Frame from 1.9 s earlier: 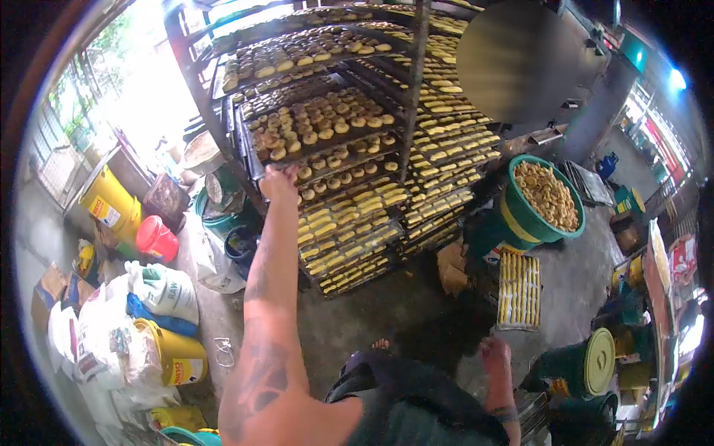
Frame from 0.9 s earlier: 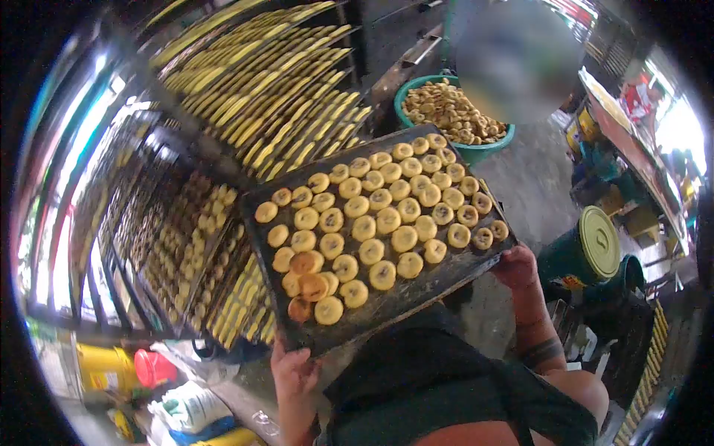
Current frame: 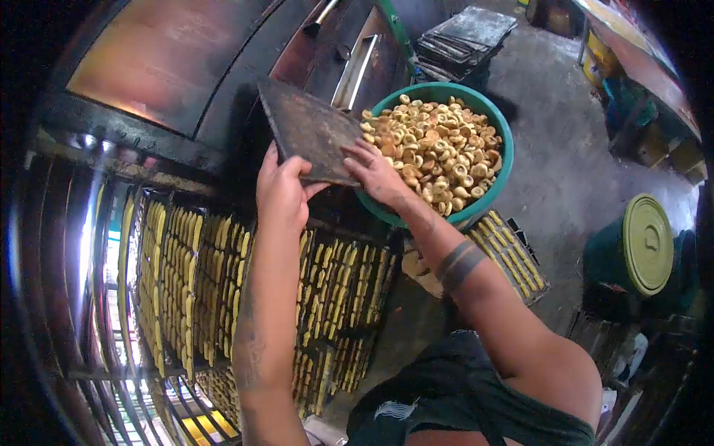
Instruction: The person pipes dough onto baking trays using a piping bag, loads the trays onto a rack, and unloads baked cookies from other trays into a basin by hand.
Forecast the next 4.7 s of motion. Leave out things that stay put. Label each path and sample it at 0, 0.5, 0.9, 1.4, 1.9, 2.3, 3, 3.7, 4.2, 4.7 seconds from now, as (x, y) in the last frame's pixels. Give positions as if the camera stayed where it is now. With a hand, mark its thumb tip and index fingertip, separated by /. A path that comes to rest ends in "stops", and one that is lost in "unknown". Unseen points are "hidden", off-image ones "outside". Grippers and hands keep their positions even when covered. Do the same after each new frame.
dark metal baking tray: (312, 134) (283, 175) (395, 397) (479, 380) (524, 428) (532, 435) (547, 430) hidden hidden hidden
silver metal baking tray: (247, 359) (247, 359) (247, 359) (247, 359) (247, 359) (247, 359) (247, 359) (247, 359) (206, 353) (221, 356)
left hand: (304, 166)/(296, 136) (242, 239)/(216, 167) (304, 402)/(303, 370) (373, 305)/(381, 288) (357, 388)/(358, 383) (364, 398)/(362, 386) (443, 374)/(443, 365) (403, 417)/(396, 402) (228, 405)/(229, 400) (244, 419)/(237, 413)
right hand: (348, 165)/(347, 148) (342, 155)/(336, 135) (516, 373)/(502, 357) (472, 424)/(480, 411) (527, 427)/(526, 422) (541, 416)/(540, 410) outside (564, 416)/(564, 411) (511, 358)/(512, 351) (393, 317)/(395, 313)

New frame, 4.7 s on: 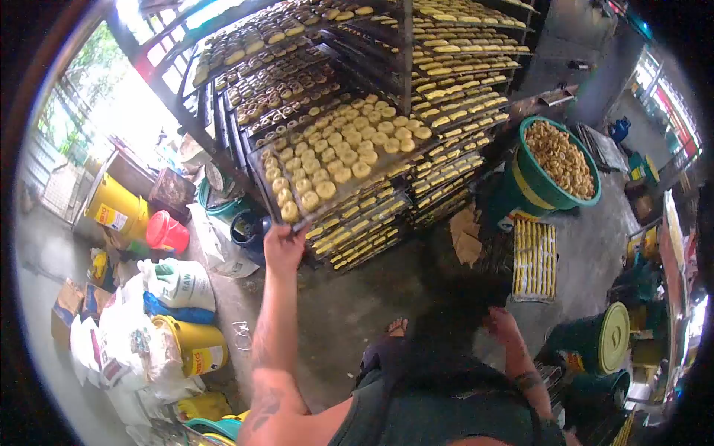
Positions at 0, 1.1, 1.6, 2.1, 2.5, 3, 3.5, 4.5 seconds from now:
silver metal baking tray: (340, 153) (567, 127) (582, 109) (582, 108) (581, 98) (578, 96) (585, 96) (576, 83)
left hand: (283, 228)/(284, 213) (520, 119)/(516, 109) (558, 91)/(556, 83) (561, 76)/(559, 73) (560, 79)/(558, 73) (559, 76)/(556, 69) (568, 91)/(560, 78) (570, 106)/(568, 79)
right hand: (492, 309)/(489, 308) (584, 180)/(585, 181) (562, 118)/(563, 112) (556, 125)/(558, 120) (557, 82)/(557, 74) (552, 126)/(555, 122) (550, 105)/(553, 103) (552, 95)/(555, 93)

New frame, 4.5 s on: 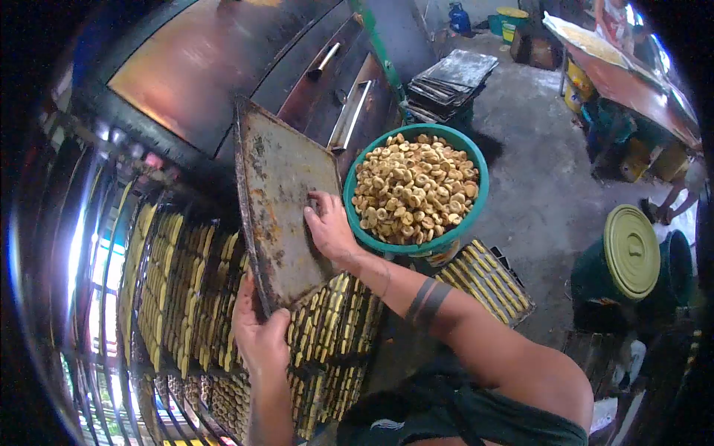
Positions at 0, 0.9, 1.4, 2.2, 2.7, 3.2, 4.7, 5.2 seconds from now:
silver metal baking tray: (286, 201) outside outside outside hidden hidden hidden hidden
speckled metal baking tray: hidden hidden hidden hidden (231, 416) (228, 417) (313, 243) (305, 225)
left hand: (283, 311)/(254, 267) outside outside/(397, 441) outside outside (248, 445)/(248, 442) (281, 301)/(270, 278) (275, 273)/(264, 251)
right hand: (302, 218)/(311, 192) outside outside outside outside outside (277, 294)/(272, 270) (308, 242)/(304, 229)

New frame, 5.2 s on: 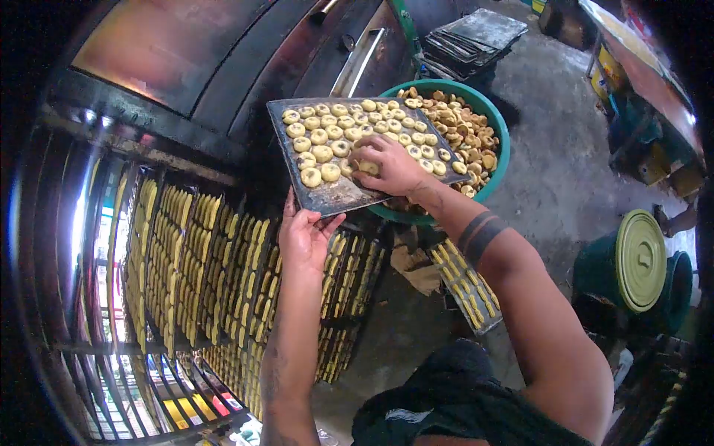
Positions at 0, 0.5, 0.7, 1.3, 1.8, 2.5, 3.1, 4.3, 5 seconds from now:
speckled metal baking tray: (359, 151) (357, 138) (360, 138) (334, 135) (321, 135) (311, 143) (317, 167) (304, 301) (315, 307)
left hand: (315, 214)/(297, 181) (292, 186)/(289, 158) (304, 181)/(302, 163) (270, 188)/(264, 158) (267, 197)/(255, 163) (277, 208)/(263, 172) (262, 231)/(245, 196) (250, 422)/(224, 385) (249, 344)/(259, 331)
right hand: (360, 174)/(355, 156) (348, 144)/(348, 114) (318, 170)/(311, 146) (372, 130)/(365, 118) (271, 138)/(264, 98) (330, 104)/(327, 96) (372, 123)/(360, 110) (359, 180)/(357, 162) (459, 311)/(439, 301)

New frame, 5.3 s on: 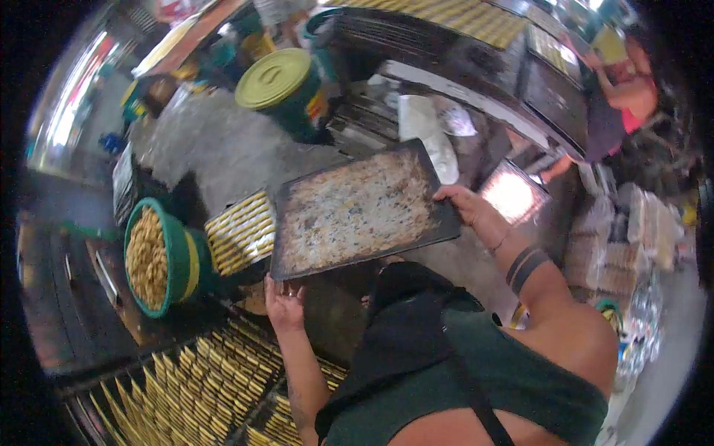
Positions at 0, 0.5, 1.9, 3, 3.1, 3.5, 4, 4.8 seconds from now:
speckled metal baking tray: (359, 210) (476, 217) hidden hidden hidden hidden hidden hidden
left hand: (305, 273)/(304, 263) (390, 356)/(379, 354) unknown
right hand: (457, 178)/(450, 183) (473, 218)/(472, 220) (329, 226)/(332, 229) (138, 260)/(130, 308) (147, 255)/(133, 294) (138, 282)/(135, 297) outside unknown

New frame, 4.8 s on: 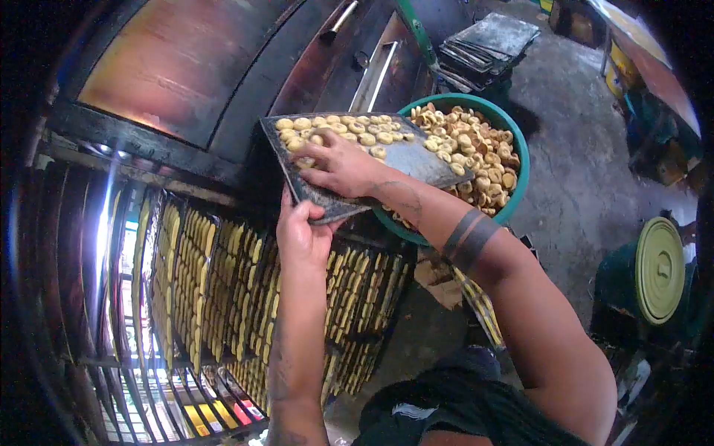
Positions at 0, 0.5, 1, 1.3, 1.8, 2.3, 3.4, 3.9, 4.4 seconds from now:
dark-rimmed grey baking tray: (357, 159) (342, 150) (328, 174) (335, 180) outside (489, 395) outside stops
left hand: (317, 211)/(302, 170) (299, 221)/(285, 178) (294, 255)/(277, 203) (288, 268)/(272, 213) (299, 438)/(284, 391) (379, 330)/(390, 313) (440, 370)/(441, 366) (498, 399)/(499, 396) (500, 402)/(502, 396)
right hand: (312, 174)/(301, 156) (368, 130)/(366, 115) (346, 149)/(344, 130) (369, 162)/(370, 144) (489, 319)/(484, 305) (483, 441)/(491, 436) outside outside outside

